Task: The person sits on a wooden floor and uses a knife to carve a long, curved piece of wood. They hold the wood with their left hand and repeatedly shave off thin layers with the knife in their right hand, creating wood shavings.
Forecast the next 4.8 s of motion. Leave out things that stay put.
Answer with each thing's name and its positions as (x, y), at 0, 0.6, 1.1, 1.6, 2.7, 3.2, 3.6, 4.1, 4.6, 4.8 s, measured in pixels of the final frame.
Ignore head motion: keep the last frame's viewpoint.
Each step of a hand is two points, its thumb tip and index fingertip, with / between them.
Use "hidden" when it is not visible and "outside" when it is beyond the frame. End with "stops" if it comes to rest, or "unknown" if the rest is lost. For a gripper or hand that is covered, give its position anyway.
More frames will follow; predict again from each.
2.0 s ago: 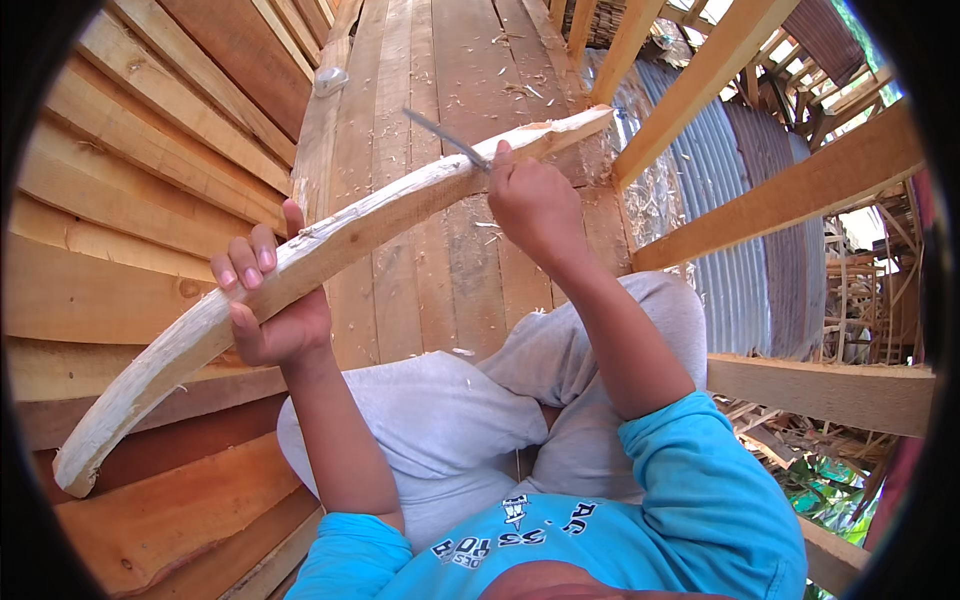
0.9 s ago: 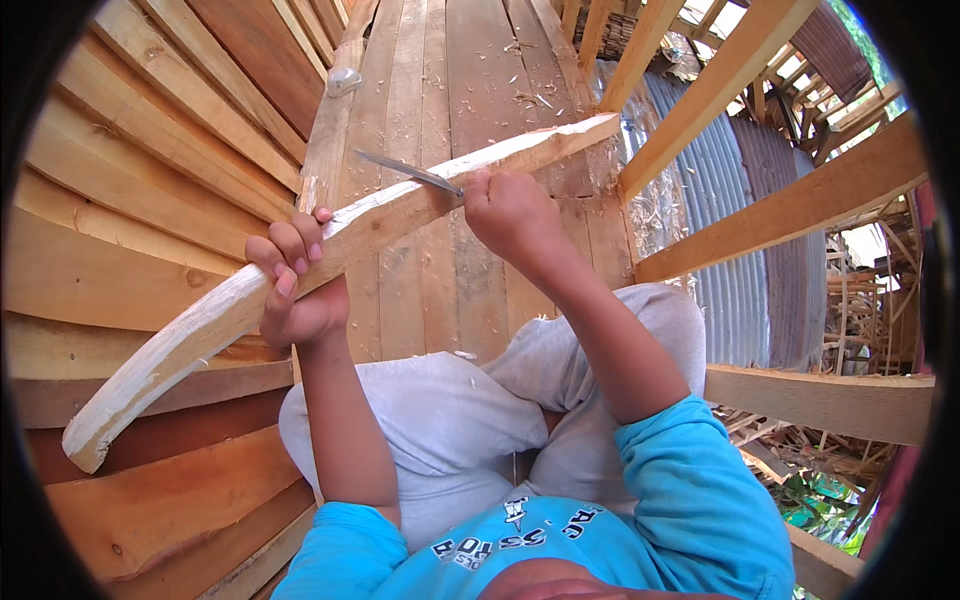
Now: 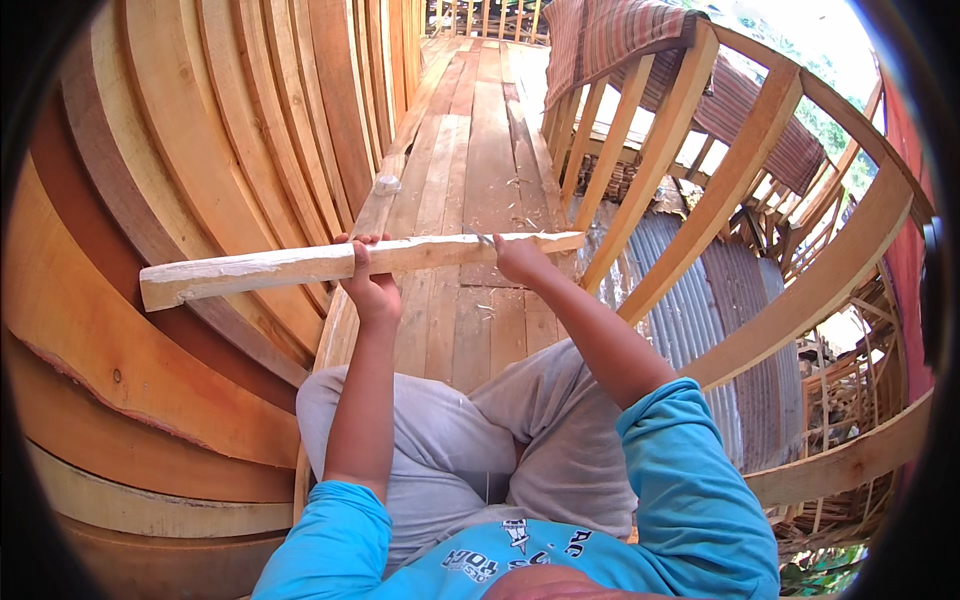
long pale wooden stick: (387, 256) (386, 260) (440, 249) (448, 244) (406, 259) (406, 251) (404, 250) (409, 252) (407, 252) (401, 258)
metal carving knife: (486, 240) (503, 242) (538, 237) (533, 226) (489, 224) (453, 240) (453, 245) (445, 255) (527, 232) (448, 247)
left hand: (359, 245)/(350, 237) (337, 257)/(337, 260) (377, 278)/(363, 274) (401, 283)/(387, 276) (351, 252)/(353, 253) (364, 254)/(358, 260) (350, 265)/(342, 269) stops
right hand: (496, 240)/(509, 261) (504, 241)/(515, 270) (524, 240)/(532, 267) (518, 230)/(524, 254) (498, 237)/(503, 254) (475, 250)/(484, 270) (482, 248)/(489, 279) (478, 248)/(483, 274) (540, 245)/(538, 265) (485, 247)/(487, 269)

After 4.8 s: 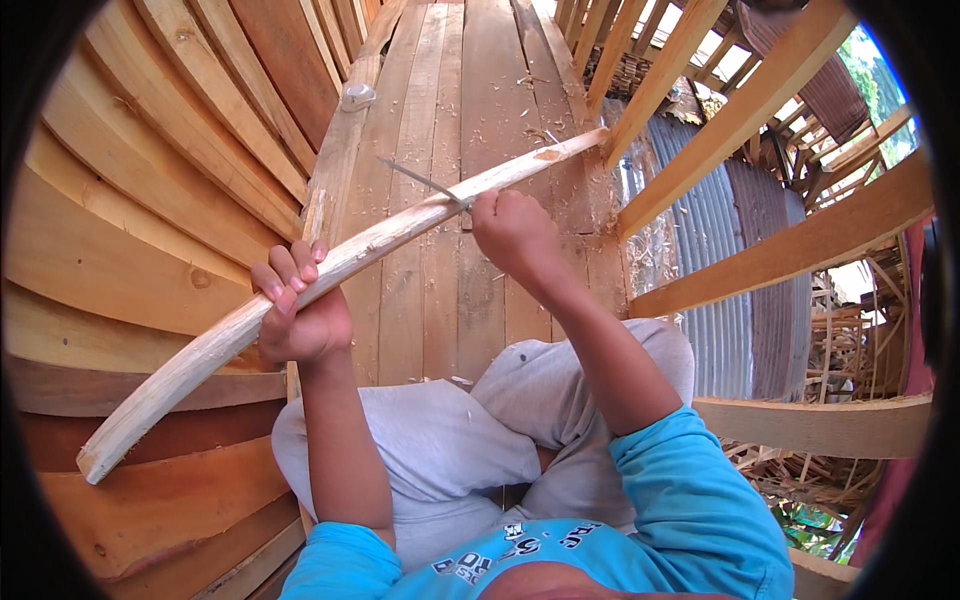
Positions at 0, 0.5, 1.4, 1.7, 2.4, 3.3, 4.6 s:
long pale wooden stick: (360, 250) (380, 242) (380, 253) (377, 254) (378, 254) (326, 291) (359, 269)
metal carving knife: (441, 190) (485, 167) (505, 184) (515, 175) (487, 183) (502, 179) (467, 205)
left hand: (283, 296)/(277, 297) (334, 255)/(324, 258) (267, 323)/(258, 322) (271, 323)/(264, 322) (274, 333)/(263, 329) (295, 312)/(273, 275) (328, 293)/(300, 293)
right hand: (498, 191)/(500, 217) (540, 170)/(541, 190) (527, 175)/(529, 212) (542, 179)/(541, 207) (531, 191)/(535, 216) (538, 185)/(542, 204) (526, 200)/(533, 231)

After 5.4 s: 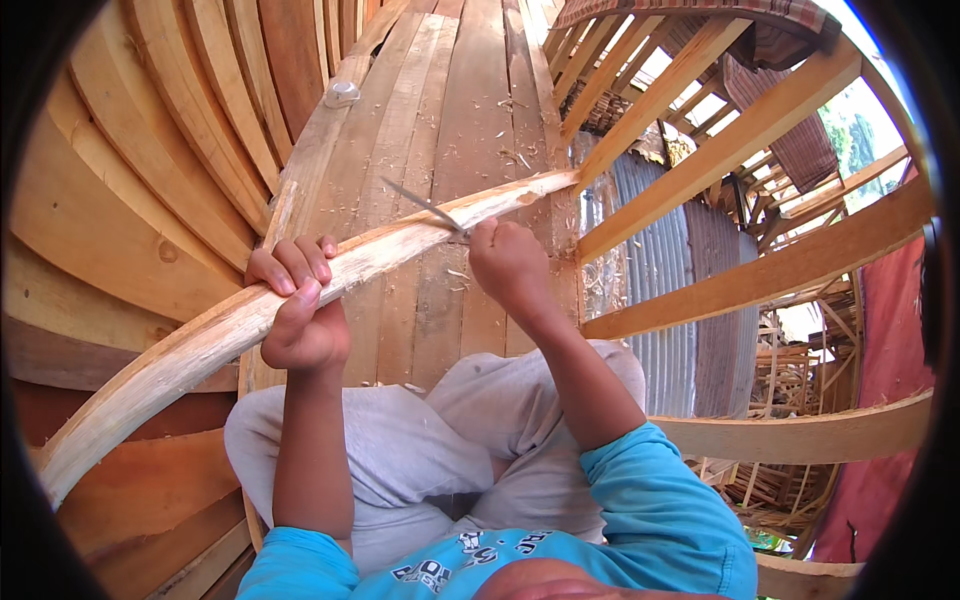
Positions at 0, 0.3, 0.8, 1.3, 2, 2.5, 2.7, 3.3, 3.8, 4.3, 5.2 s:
long pale wooden stick: (345, 265) (363, 255) (362, 258) (359, 259) (365, 265) (361, 260) (363, 260) (340, 267) (344, 261) (343, 259) (353, 263)
metal carving knife: (442, 216) (488, 206) (501, 200) (479, 208) (520, 189) (501, 196) (519, 193) (533, 192) (557, 185) (479, 183) (498, 192)
left hand: (312, 289)/(281, 283) (310, 288)/(283, 283) (308, 282)/(282, 282) (306, 284)/(281, 285) (326, 312)/(294, 302) (307, 309)/(277, 301) (312, 298)/(284, 290) (308, 291)/(277, 285) (308, 295)/(279, 287) (309, 282)/(285, 280) (303, 313)/(273, 305)
right hand: (508, 215)/(513, 234) (516, 210)/(512, 235) (519, 206)/(517, 234) (509, 208)/(509, 232) (529, 205)/(530, 229) (528, 211)/(526, 231) (538, 206)/(537, 223) (555, 207)/(554, 220) (570, 215)/(566, 226) (510, 193)/(510, 212) (528, 202)/(528, 221)

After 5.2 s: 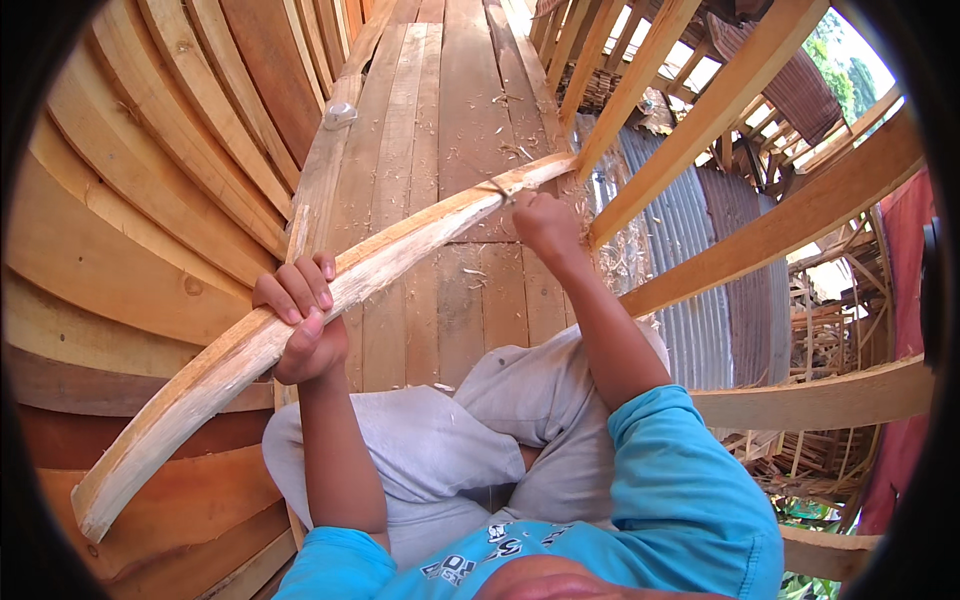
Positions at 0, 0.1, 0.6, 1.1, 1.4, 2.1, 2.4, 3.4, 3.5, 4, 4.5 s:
long pale wooden stick: (357, 273) (358, 272) (363, 273) (368, 269) (362, 270) (358, 261) (358, 267) (373, 259) stops
metal carving knife: (498, 187) (468, 202) (487, 198) (484, 198) (462, 201) (505, 178) (527, 176) (531, 180) (536, 180) (539, 178) (544, 176)
left hand: (317, 323)/(290, 319) (316, 323)/(289, 318) (313, 333)/(285, 328) (310, 329)/(282, 323) (308, 325)/(284, 319) (317, 295)/(294, 295) (314, 299)/(293, 300) (316, 271)/(295, 290) (319, 271)/(297, 290) (320, 279)/(295, 291) (319, 279)/(294, 292)
right hand: (528, 193)/(533, 212) (511, 198)/(517, 217) (528, 192)/(529, 212) (525, 197)/(525, 213) (506, 200)/(512, 218) (534, 187)/(533, 204) (560, 191)/(562, 209) (542, 200)/(549, 222) (544, 196)/(552, 216) (549, 191)/(556, 216) (553, 191)/(562, 213)

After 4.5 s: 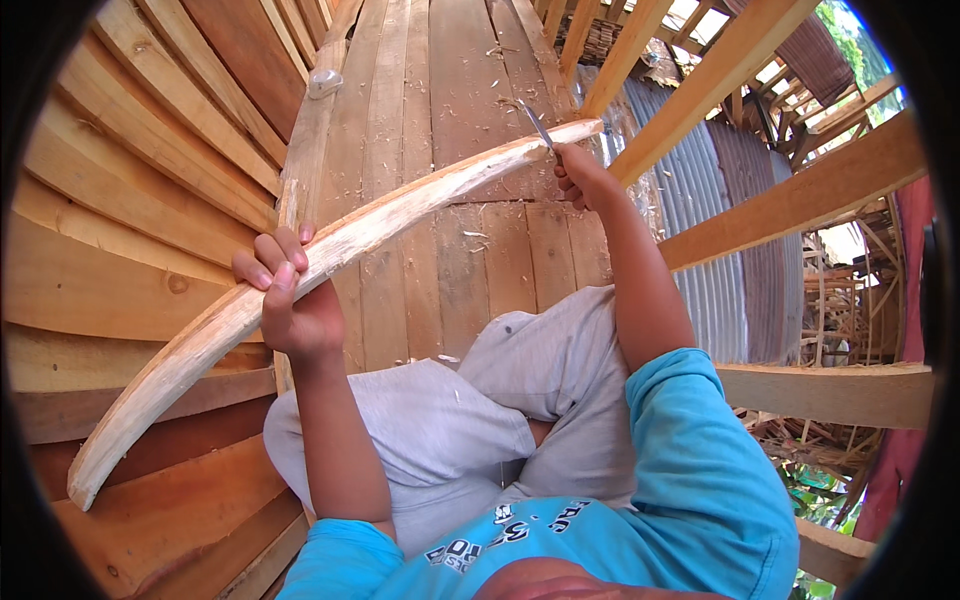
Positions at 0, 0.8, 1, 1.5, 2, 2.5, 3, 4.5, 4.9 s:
long pale wooden stick: (348, 238) (364, 233) stops
metal carving knife: (542, 132) (533, 133) (535, 137) (558, 139) (544, 132) (532, 134) (525, 135) (524, 128) (522, 137)

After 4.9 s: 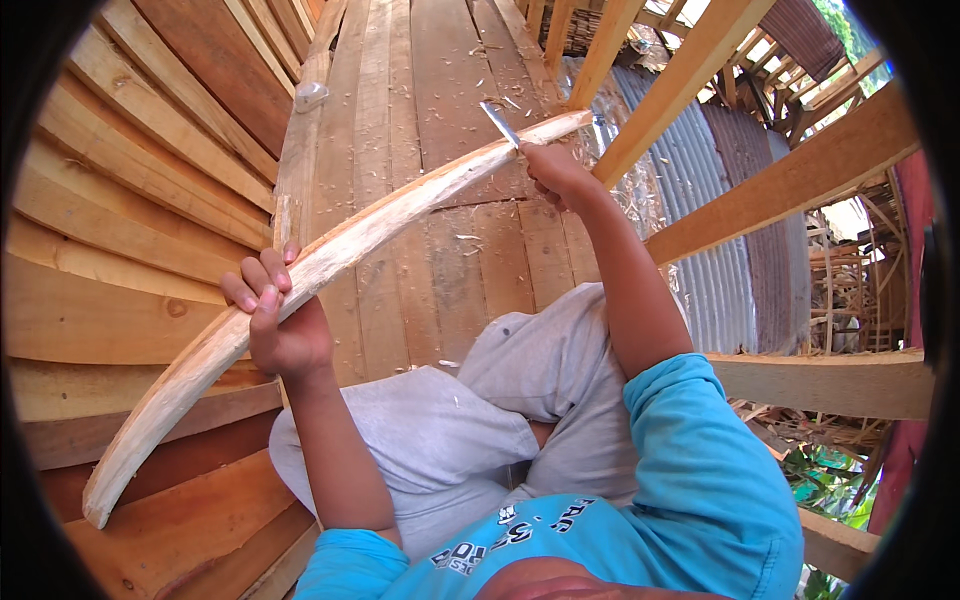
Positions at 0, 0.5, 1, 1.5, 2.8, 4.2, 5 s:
metal carving knife: (507, 132) (506, 131) (508, 133) (511, 131) (549, 105) (445, 176) (442, 182)
left hand: (273, 293)/(252, 305) (274, 294)/(252, 304) (273, 294)/(252, 306) (273, 294)/(252, 306) (270, 296)/(248, 308) (283, 314)/(256, 312) (282, 310)/(258, 311)
right hand: (523, 147)/(539, 172) (522, 145)/(536, 173) (536, 148)/(541, 164) (526, 149)/(528, 169) (534, 141)/(534, 164) (484, 168)/(497, 202) (491, 184)/(500, 211)

